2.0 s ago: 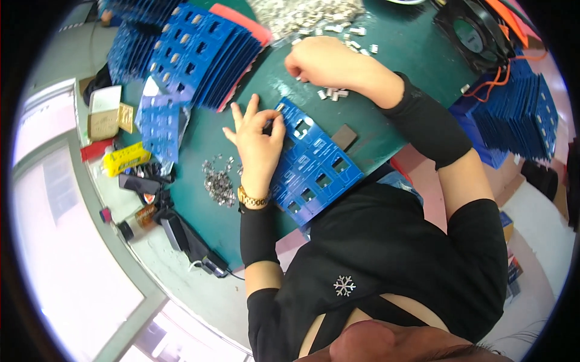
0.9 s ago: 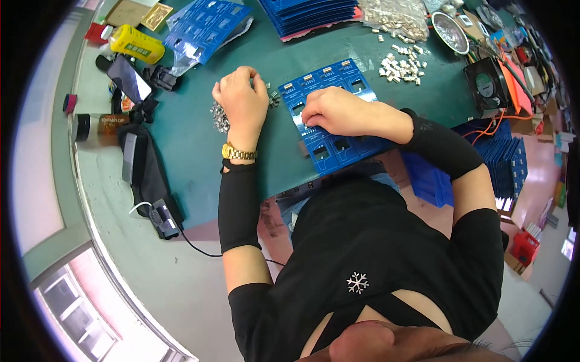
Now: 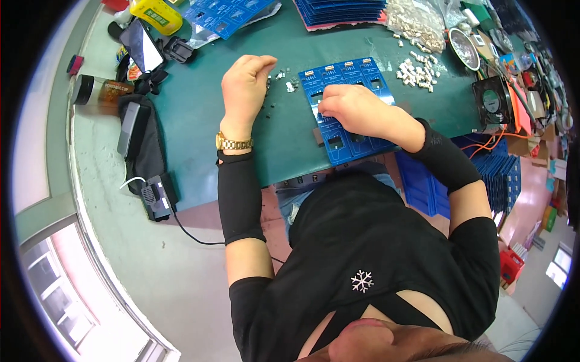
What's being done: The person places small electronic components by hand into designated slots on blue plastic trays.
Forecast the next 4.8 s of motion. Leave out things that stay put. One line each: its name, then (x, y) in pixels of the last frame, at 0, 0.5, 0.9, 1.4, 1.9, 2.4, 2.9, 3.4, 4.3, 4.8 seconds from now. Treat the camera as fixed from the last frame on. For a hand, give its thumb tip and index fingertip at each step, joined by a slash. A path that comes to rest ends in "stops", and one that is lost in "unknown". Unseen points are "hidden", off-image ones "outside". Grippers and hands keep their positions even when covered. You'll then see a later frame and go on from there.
small white connector: hidden hidden hidden hidden (391, 46) (394, 47) (337, 96) (338, 97) (342, 100) (342, 100)
left hand: (272, 64)/(271, 61) (289, 73)/(288, 71) (299, 104)/(300, 104) (305, 115)/(305, 114) (302, 114)/(301, 112) (282, 90)/(281, 88) (284, 79)/(284, 75) (285, 77)/(281, 76) (315, 94)/(315, 90) (323, 108)/(324, 104)
right hand: (326, 114)/(323, 111) (328, 105)/(322, 103) (394, 48)/(396, 39) (396, 49)/(396, 41) (393, 49)/(393, 43) (394, 48)/(393, 44) (339, 100)/(334, 97) (341, 99)/(337, 97) (394, 74)/(398, 68) (398, 77)/(396, 73)

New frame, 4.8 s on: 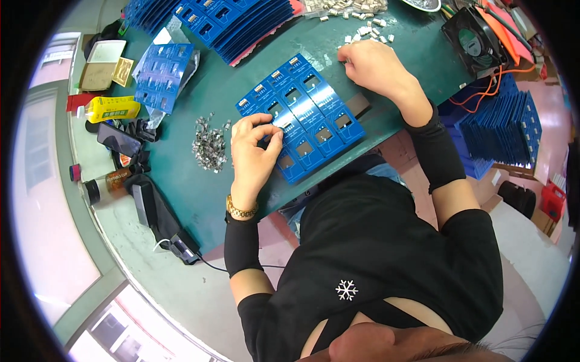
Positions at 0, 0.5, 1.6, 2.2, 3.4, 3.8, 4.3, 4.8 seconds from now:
small white connector: hidden (343, 49) (333, 55) (335, 66) (299, 110) (300, 110) (305, 113) (307, 110)
left hand: (278, 136)/(277, 132) (276, 134)/(274, 130) (277, 140)/(276, 135) (213, 115)/(211, 112) (228, 110)/(224, 109) (235, 112)/(230, 109) (255, 113)/(252, 109) (289, 117)/(288, 116)
right hand: (347, 62)/(344, 59) (351, 52)/(346, 47) (339, 58)/(337, 52) (341, 66)/(339, 63) (308, 106)/(303, 106) (307, 108)/(303, 107) (310, 113)/(304, 110) (343, 51)/(343, 48)

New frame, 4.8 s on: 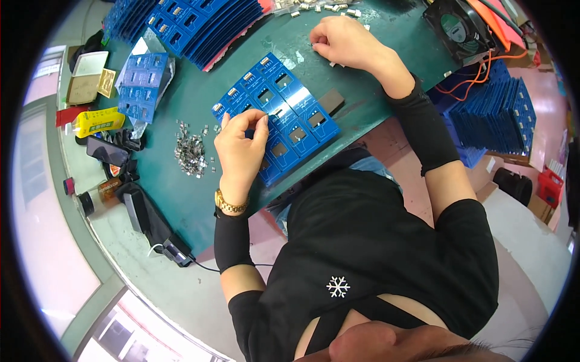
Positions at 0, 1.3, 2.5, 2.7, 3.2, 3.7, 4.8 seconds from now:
small white connector: (314, 46) (293, 92) (293, 98) stops
left hand: (264, 119)/(262, 118) (269, 128)/(266, 124) (206, 129)/(202, 129) (195, 127)/(192, 129) (264, 100)/(265, 97) (287, 108)/(285, 106) (228, 121)/(212, 104)
right hand: (317, 46)/(318, 43) (298, 91)/(293, 88) (299, 93)/(294, 94) (312, 65)/(308, 60) (313, 68)/(311, 64) (314, 71)/(312, 66) (331, 134)/(331, 130)

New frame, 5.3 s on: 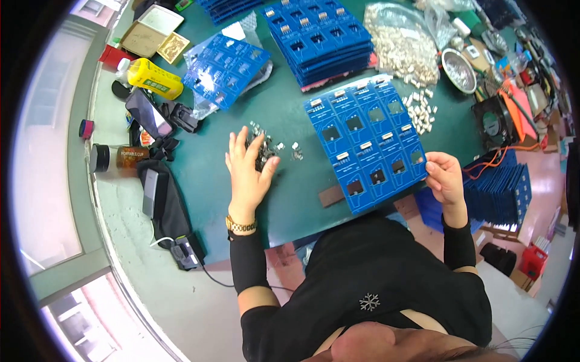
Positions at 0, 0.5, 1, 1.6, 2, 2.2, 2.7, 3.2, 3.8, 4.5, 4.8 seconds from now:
blue circuit board panel: (367, 143) (323, 13) (319, 20) (329, 8) outside (365, 5) (391, 30) (388, 34) (384, 40) stops
left hand: (280, 161)/(261, 136) (294, 164)/(273, 135) (296, 164)/(277, 135) (293, 163)/(276, 135) (257, 99)/(256, 95) (258, 26)/(252, 16) (275, 24)/(264, 19) outside/(260, 2) (265, 11)/(264, 10) (265, 13)/(262, 12) (262, 13)/(260, 12)
right hand: (426, 164)/(419, 157) (384, 22)/(376, 25) (372, 22)/(367, 24) (384, 20)/(377, 21) (408, 21)/(400, 19) (421, 30)/(410, 26) (447, 60)/(436, 55) (444, 64)/(434, 58) (442, 70)/(433, 64) stops

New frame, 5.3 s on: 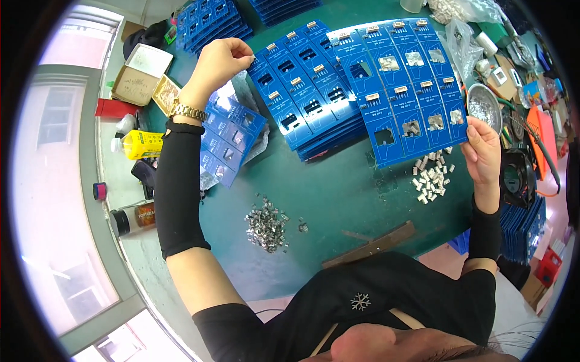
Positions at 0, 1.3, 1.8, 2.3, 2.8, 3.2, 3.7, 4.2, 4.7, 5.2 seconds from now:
blue circuit board panel: (399, 88) (387, 76) (309, 66) (303, 74) (308, 73) (307, 72) (307, 78) stops
blue circuit board panel: (227, 138) (227, 138) (227, 138) (227, 138) (227, 138) (227, 138) (223, 134) (229, 128) (226, 124) (222, 119)
left hand: (249, 59)/(247, 55) (247, 52)/(251, 48) (213, 157)/(213, 151) (238, 195)/(238, 190) (231, 193)/(231, 188) (231, 197)/(230, 191) (228, 183)/(220, 156) (229, 174)/(231, 149) (241, 168)/(228, 156) (231, 162)/(218, 151)
right hand: (471, 128)/(460, 116) (466, 116)/(454, 105) (394, 71)/(382, 67) (387, 74)/(376, 71) (392, 76)/(385, 73) (400, 74)/(395, 70) (397, 81)/(395, 75) (424, 124)/(419, 116) (404, 208)/(401, 203) (406, 223)/(404, 217)

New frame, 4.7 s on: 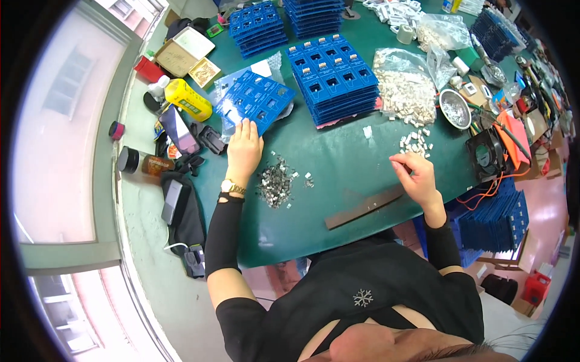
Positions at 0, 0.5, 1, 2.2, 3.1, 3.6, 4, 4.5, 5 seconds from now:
blue circuit board panel: (255, 101) (252, 97) (296, 175) (361, 196) stops
left hand: (259, 137)/(252, 124) (251, 132)/(245, 119) (259, 223)/(265, 212) (262, 155)/(261, 153) (317, 180)/(317, 177) (315, 179)/(315, 177) (318, 183)/(317, 180) (289, 165)/(287, 160) (306, 177)/(304, 172)
right hand: (395, 163)/(393, 159) (398, 184)/(396, 175) (400, 202)/(392, 191) (396, 149)/(394, 145) (392, 128)/(389, 123) (378, 130)/(377, 127) (335, 170)/(328, 167) (326, 175)/(319, 173) (325, 172)/(321, 170)

